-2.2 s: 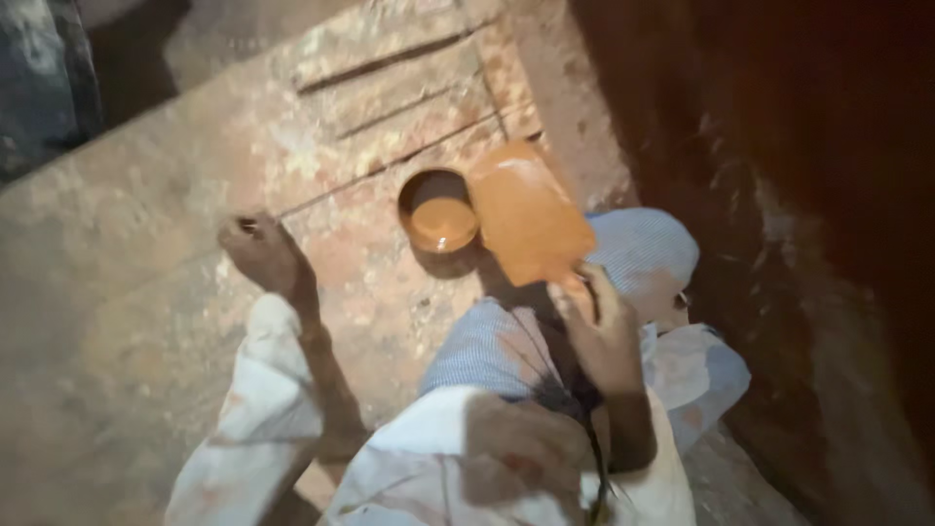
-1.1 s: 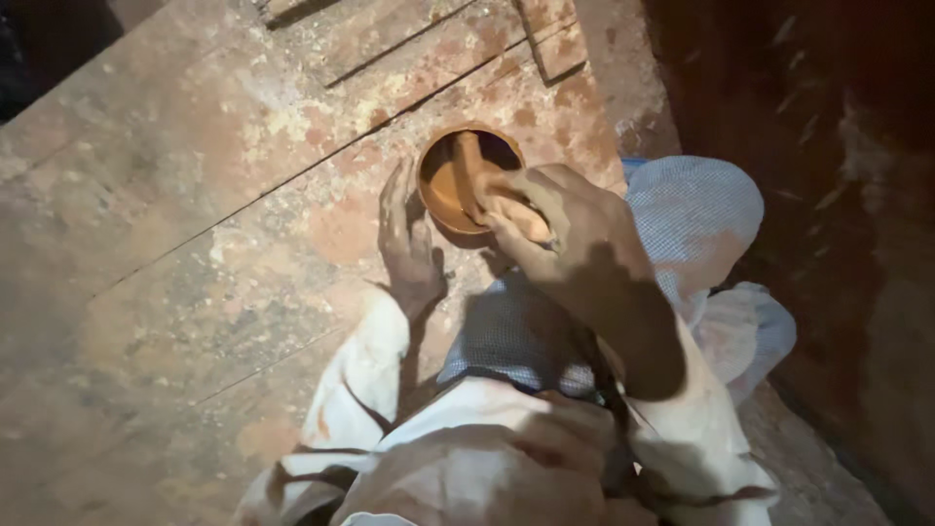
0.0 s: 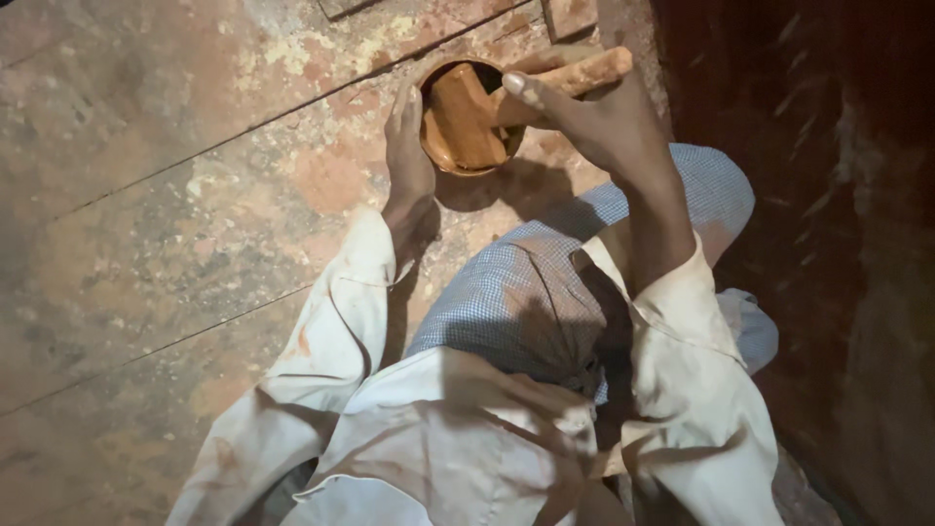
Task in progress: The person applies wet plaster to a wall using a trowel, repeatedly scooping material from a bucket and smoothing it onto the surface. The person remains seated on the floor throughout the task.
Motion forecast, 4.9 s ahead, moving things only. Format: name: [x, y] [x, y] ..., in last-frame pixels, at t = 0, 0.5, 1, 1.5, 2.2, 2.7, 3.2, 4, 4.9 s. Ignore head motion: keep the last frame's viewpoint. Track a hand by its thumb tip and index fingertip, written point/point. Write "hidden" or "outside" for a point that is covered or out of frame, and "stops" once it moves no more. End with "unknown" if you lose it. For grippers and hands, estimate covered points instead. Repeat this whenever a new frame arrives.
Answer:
wide orange-coated paintbrush: [489, 111] [482, 53] [442, 53] [495, 53] [547, 133] [530, 136] [475, 169] [520, 218] [561, 171]
left hand: [409, 91]/[414, 67] [416, 56]/[432, 30] [394, 41]/[427, 16] [402, 37]/[425, 8] [412, 75]/[407, 42] [393, 66]/[396, 48] [393, 81]/[411, 55] [409, 86]/[416, 68] [416, 71]/[428, 57]
right hand: [513, 85]/[520, 66] [484, 83]/[480, 46] [454, 85]/[446, 60] [577, 22]/[557, 30] [637, 169]/[621, 161] [600, 193]/[593, 184] [509, 276]/[479, 260] [579, 326]/[563, 296] [620, 248]/[631, 198]

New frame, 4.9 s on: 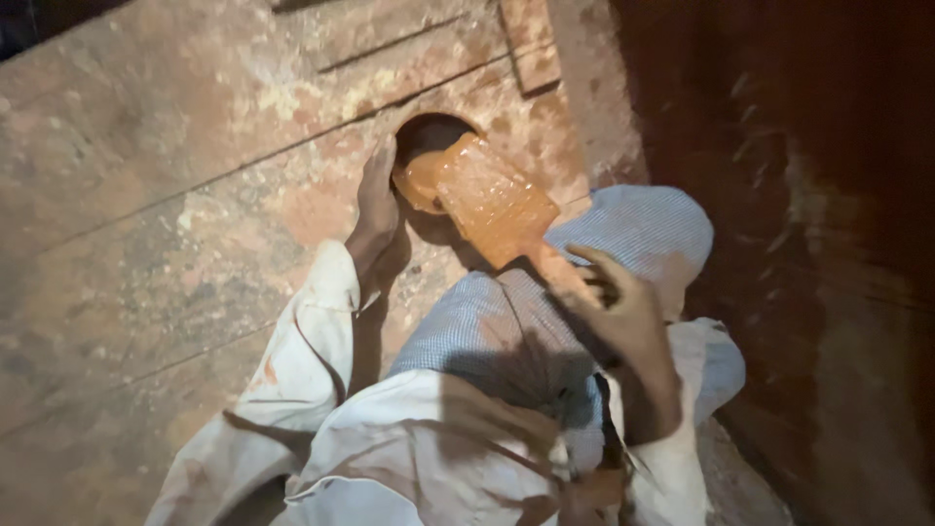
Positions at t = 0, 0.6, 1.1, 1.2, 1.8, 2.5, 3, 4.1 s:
wide orange-coated paintbrush: [511, 226] [897, 477] outside outside outside outside outside outside
left hand: [384, 140]/[397, 125] [479, 227]/[465, 168] unknown
right hand: [562, 296]/[574, 250] outside/[852, 513] outside outside outside outside outside outside

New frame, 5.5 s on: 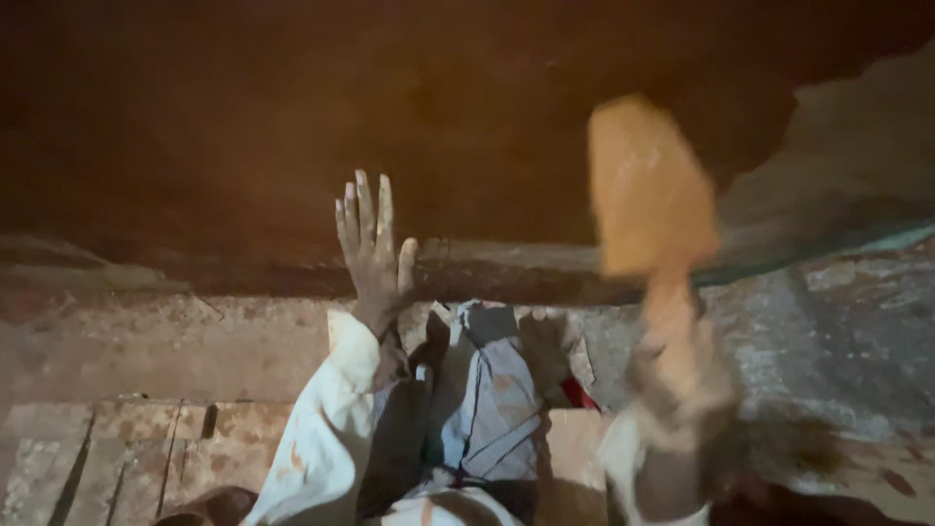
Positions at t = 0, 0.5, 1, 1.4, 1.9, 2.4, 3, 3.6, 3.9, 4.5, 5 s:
wide orange-coated paintbrush: [656, 226] [591, 198] [462, 297] [503, 213] [591, 203] [476, 296] [609, 184] [446, 312] [450, 248] [481, 260] [446, 257]
left hand: [408, 235]/[380, 183] [390, 249]/[365, 199] [369, 251]/[351, 205] [364, 251]/[348, 205] [366, 271]/[339, 223] [405, 255]/[382, 214] [420, 251]/[394, 208] [405, 255]/[378, 213] [396, 253]/[369, 209] [389, 243]/[362, 202] [384, 244]/[360, 204]
right hand: [714, 334]/[675, 316] [547, 288]/[588, 249] [451, 354]/[462, 332] [479, 283]/[495, 272] [555, 310]/[583, 285] [463, 348]/[474, 332] [562, 287]/[586, 257] [441, 356]/[446, 329] [445, 305]/[454, 269] [473, 341]/[495, 291] [436, 311]/[452, 277]

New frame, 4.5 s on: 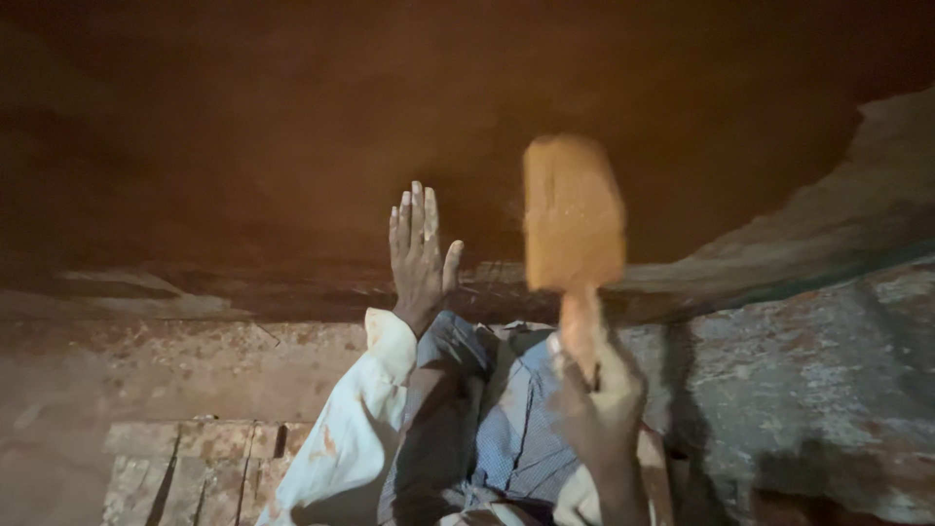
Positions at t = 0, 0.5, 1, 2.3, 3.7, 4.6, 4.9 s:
wide orange-coated paintbrush: [576, 248] [520, 254] [517, 214] [537, 129] [572, 252] [669, 255] [630, 301]
left hand: [456, 240]/[427, 194] [449, 242]/[423, 196] [445, 241]/[429, 194] [406, 248]/[377, 207] [478, 253]/[457, 209] [556, 271]/[543, 229] [581, 284]/[569, 241]
right hand: [570, 346]/[595, 284] [511, 316]/[528, 276] [505, 303]/[528, 255] [504, 260]/[531, 194] [566, 321]/[577, 291] [653, 324]/[660, 306] [625, 358]/[634, 347]

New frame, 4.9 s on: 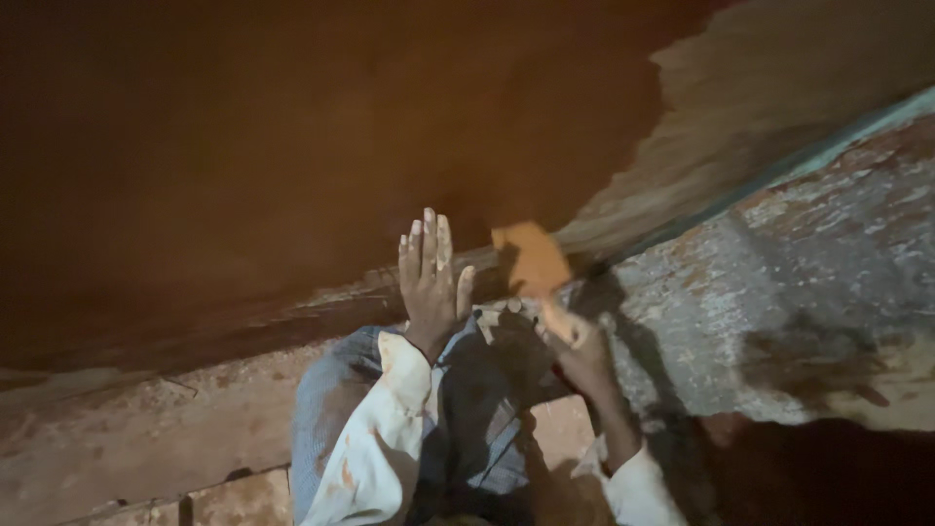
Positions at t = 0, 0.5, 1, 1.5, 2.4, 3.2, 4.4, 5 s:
wide orange-coated paintbrush: [538, 269] [654, 175] [575, 270] [316, 309] [370, 303] [498, 255] [272, 331] [543, 284]
left hand: [466, 268]/[439, 222] [449, 266]/[420, 223] [334, 292]/[290, 255] [249, 316]/[189, 282] [286, 330]/[238, 296] [247, 304]/[193, 263] [183, 343]/[128, 308] [246, 318]/[199, 281]
right hand: [543, 332]/[551, 317] [633, 271]/[653, 246] [554, 327]/[579, 297] [339, 390]/[356, 329] [392, 372]/[403, 319] [484, 294]/[506, 267] [288, 406]/[305, 340] [514, 306]/[501, 304]

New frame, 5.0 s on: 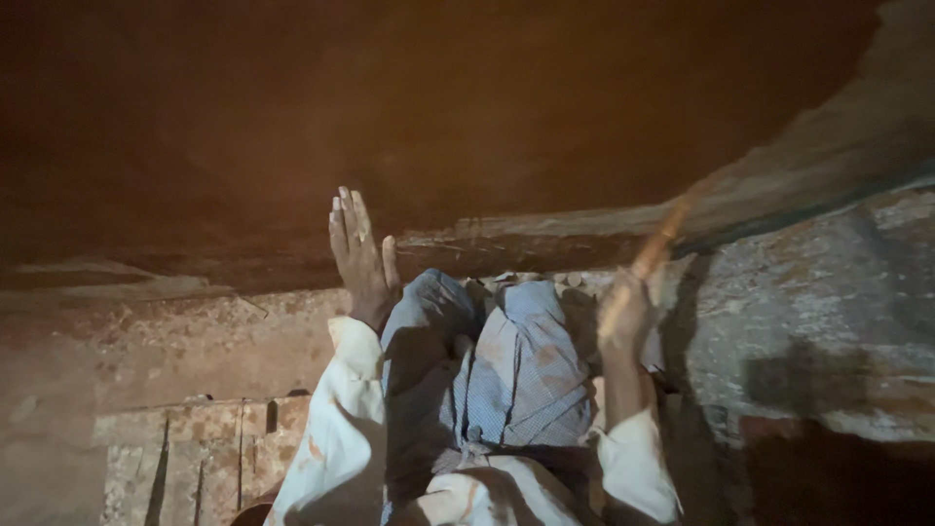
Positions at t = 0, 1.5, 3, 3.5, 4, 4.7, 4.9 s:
wide orange-coated paintbrush: [656, 248] [625, 195] [576, 138] [564, 180] [651, 79] [689, 107] [833, 23]
left hand: [387, 235]/[353, 194] [422, 213]/[385, 168] [453, 198]/[424, 147] [462, 194]/[433, 142] [469, 193]/[442, 137] [477, 200]/[451, 144] [510, 196]/[487, 142]
right hand: [623, 266]/[606, 263] [615, 262]/[619, 248] [557, 231]/[593, 173] [552, 257]/[571, 217] [622, 206]/[659, 142] [660, 233]/[682, 181] [750, 199]/[804, 121]

